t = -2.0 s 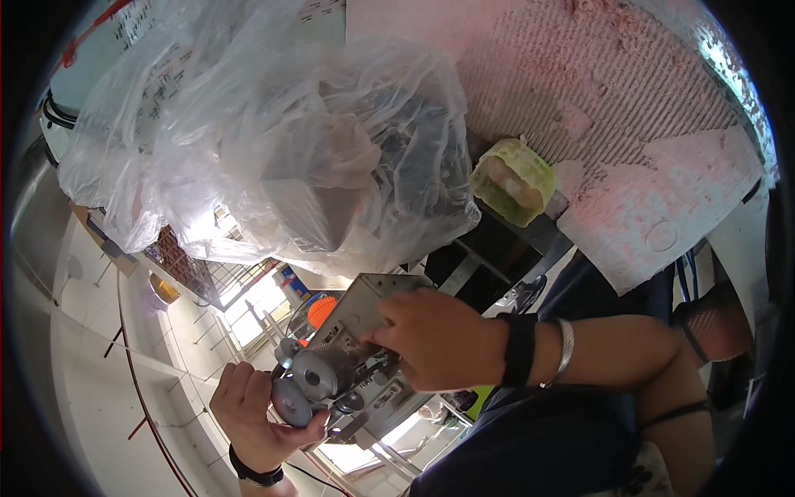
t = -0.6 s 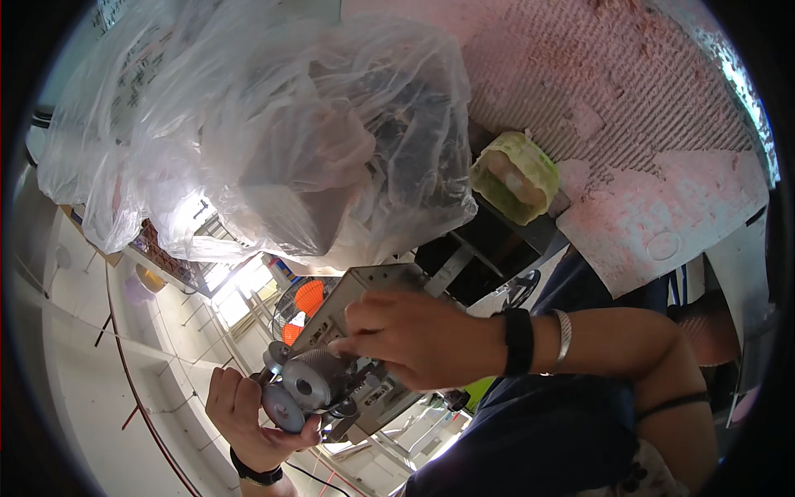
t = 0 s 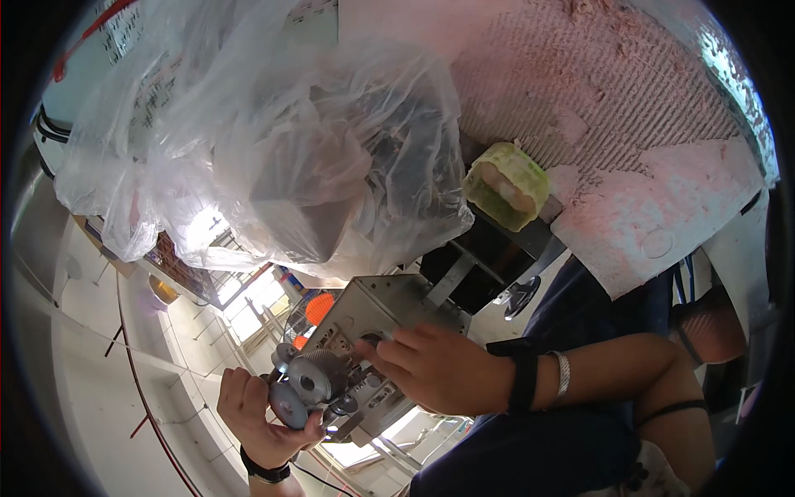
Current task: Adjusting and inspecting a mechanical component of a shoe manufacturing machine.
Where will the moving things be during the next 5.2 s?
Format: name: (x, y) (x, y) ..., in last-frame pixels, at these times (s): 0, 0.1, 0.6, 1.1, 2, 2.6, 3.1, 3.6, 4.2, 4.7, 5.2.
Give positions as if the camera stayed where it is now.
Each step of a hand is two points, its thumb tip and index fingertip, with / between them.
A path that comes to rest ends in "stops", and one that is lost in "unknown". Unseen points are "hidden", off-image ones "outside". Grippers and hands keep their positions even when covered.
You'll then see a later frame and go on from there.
left hand: (322, 408)/(266, 402) (322, 408)/(266, 400) (320, 401)/(262, 402) (315, 401)/(257, 403) (317, 400)/(267, 403) (321, 404)/(268, 398) (316, 415)/(267, 389) (321, 402)/(266, 384) (325, 408)/(265, 379) (320, 410)/(266, 378) (317, 416)/(269, 372)
right hand: (405, 377)/(359, 348) (397, 366)/(364, 337) (366, 363)/(362, 357) (398, 299)/(388, 295) (391, 403)/(349, 348) (385, 413)/(363, 336) (383, 407)/(347, 347) (371, 410)/(330, 343) (405, 407)/(353, 353) (363, 374)/(346, 357) (350, 359)/(343, 348)

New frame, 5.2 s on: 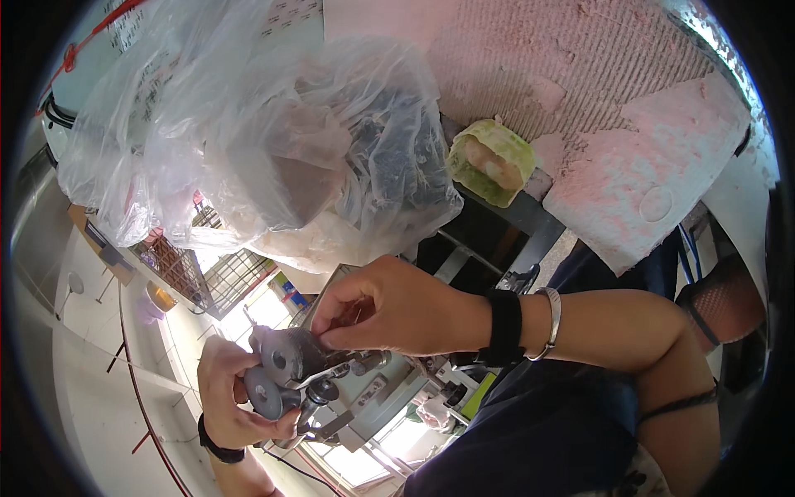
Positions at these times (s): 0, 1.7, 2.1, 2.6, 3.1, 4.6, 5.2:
left hand: (303, 414)/(252, 363) (306, 408)/(241, 381) (308, 407)/(247, 384) (307, 409)/(247, 386) (312, 411)/(250, 386) (310, 403)/(252, 383) (299, 419)/(260, 364)
right hand: (332, 343)/(327, 333) (342, 336)/(334, 329) (355, 253)/(370, 262) (369, 367)/(339, 344) (375, 410)/(328, 331) (377, 377)/(356, 314) (386, 402)/(374, 338)

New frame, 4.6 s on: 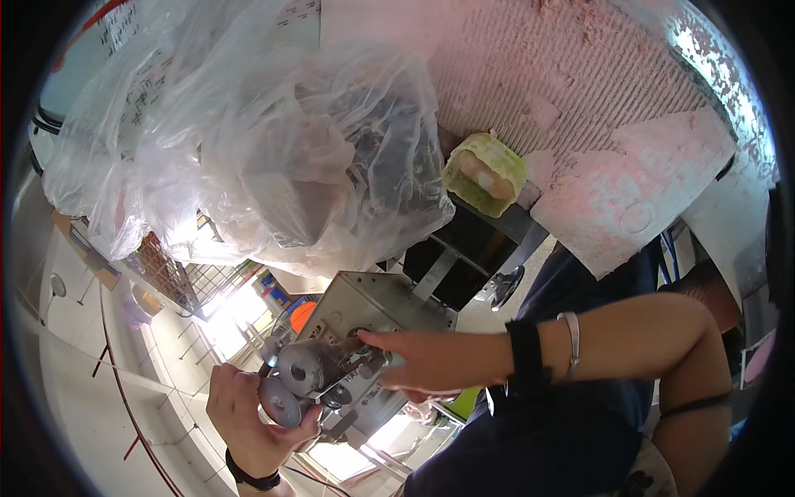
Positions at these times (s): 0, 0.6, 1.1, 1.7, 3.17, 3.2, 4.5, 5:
smooth blue-grey metal wheel: (280, 401) (281, 402) (281, 402) (283, 403) (293, 419) (292, 420) (306, 426) (306, 423)
left hand: (316, 406)/(259, 391) (306, 422)/(267, 373) (312, 413)/(259, 382) (324, 415)/(263, 389) (335, 431)/(266, 399) (334, 431)/(265, 399) (347, 436)/(273, 402) (348, 434)/(273, 398)
right hand: (380, 378)/(354, 318) (391, 401)/(372, 341) (388, 394)/(362, 333) (384, 416)/(338, 344) (434, 304)/(371, 322) (429, 307)/(366, 321) (392, 284)/(338, 290) (376, 264)/(347, 262)

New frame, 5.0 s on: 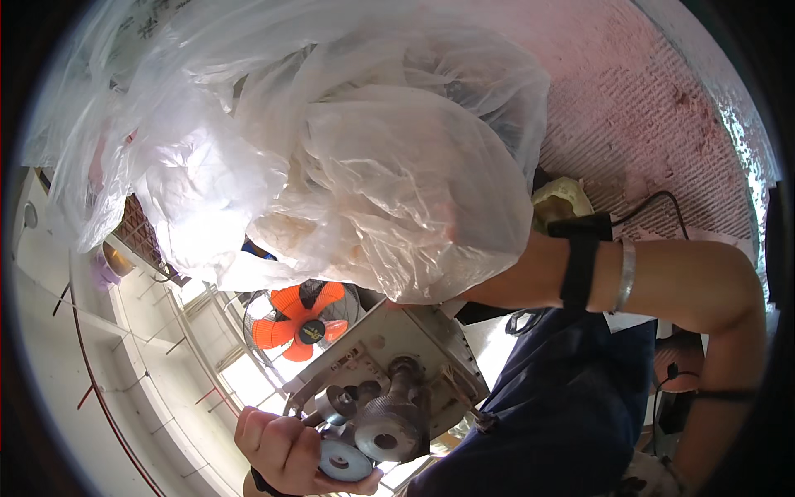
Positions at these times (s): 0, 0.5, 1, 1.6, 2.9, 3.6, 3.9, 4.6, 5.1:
left hand: (386, 467)/(304, 434) (348, 450)/(311, 447) (350, 446)/(314, 446) (336, 445)/(319, 434) (349, 464)/(312, 443) (365, 460)/(314, 442) (384, 468)/(308, 444) (380, 464)/(311, 443) (376, 464)/(298, 438)
right hand: (430, 285)/(398, 278) (391, 323)/(387, 307) (387, 348)/(393, 347) (412, 338)/(369, 318) (463, 348)/(430, 344) (434, 356)/(381, 333) (440, 352)/(391, 345) (464, 317)/(386, 324) (509, 317)/(450, 351)

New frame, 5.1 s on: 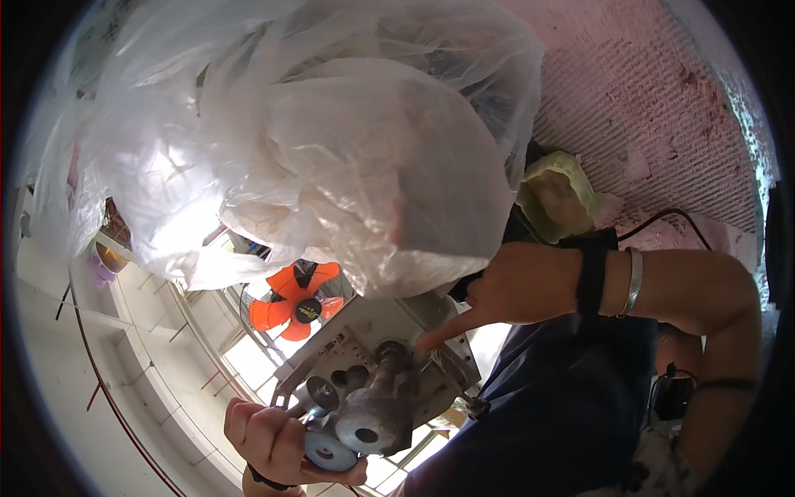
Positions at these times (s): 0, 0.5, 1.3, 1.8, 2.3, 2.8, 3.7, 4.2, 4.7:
smooth blue-grey metal wheel: (328, 451) (330, 453) (337, 448) (345, 447) (347, 448) (347, 447) (345, 441) (343, 449) hidden
left hand: (368, 451)/(289, 427) (371, 455)/(294, 427) (373, 441)/(307, 427) (375, 442)/(313, 430) (373, 438)/(316, 431) (386, 453)/(308, 433) (368, 436)/(312, 425) (357, 437)/(311, 427) (343, 442)/(319, 441)
right hand: (503, 298)/(442, 334) (467, 326)/(424, 356) (444, 313)/(413, 287) (336, 390)/(356, 380) (354, 396)/(367, 383) (358, 394)/(360, 383) (442, 420)/(344, 396) (486, 425)/(386, 389) (487, 425)/(395, 396)

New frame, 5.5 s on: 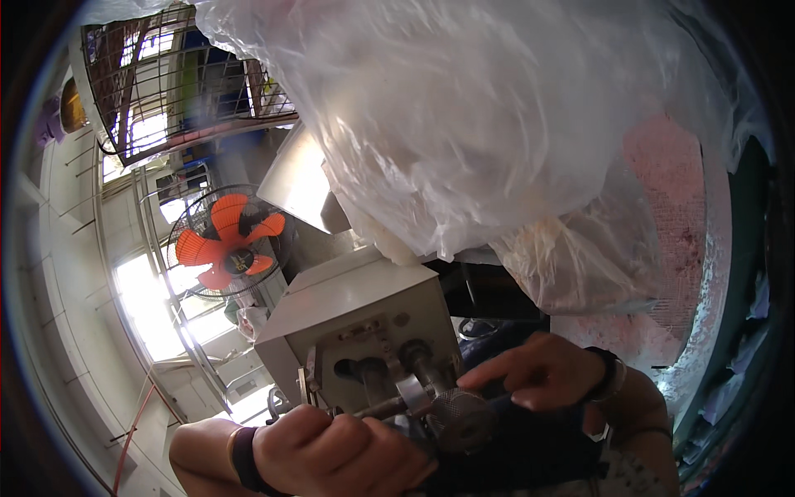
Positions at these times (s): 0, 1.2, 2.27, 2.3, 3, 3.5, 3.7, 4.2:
smooth blue-grey metal wheel: hidden hidden (399, 462) (394, 459) (352, 456) (348, 448) (347, 447) (338, 440)
left hand: (414, 438)/(381, 449) (402, 439)/(366, 449) (412, 446)/(372, 449) (407, 441)/(369, 443) (382, 456)/(330, 432) (385, 456)/(319, 426) (378, 444)/(325, 428) (375, 445)/(314, 415)
right hand: (520, 402)/(463, 385) (509, 407)/(457, 377) (511, 411)/(471, 375) (507, 409)/(467, 372) (477, 430)/(456, 389) (479, 438)/(480, 401) (483, 419)/(475, 389) (460, 407)/(475, 392)

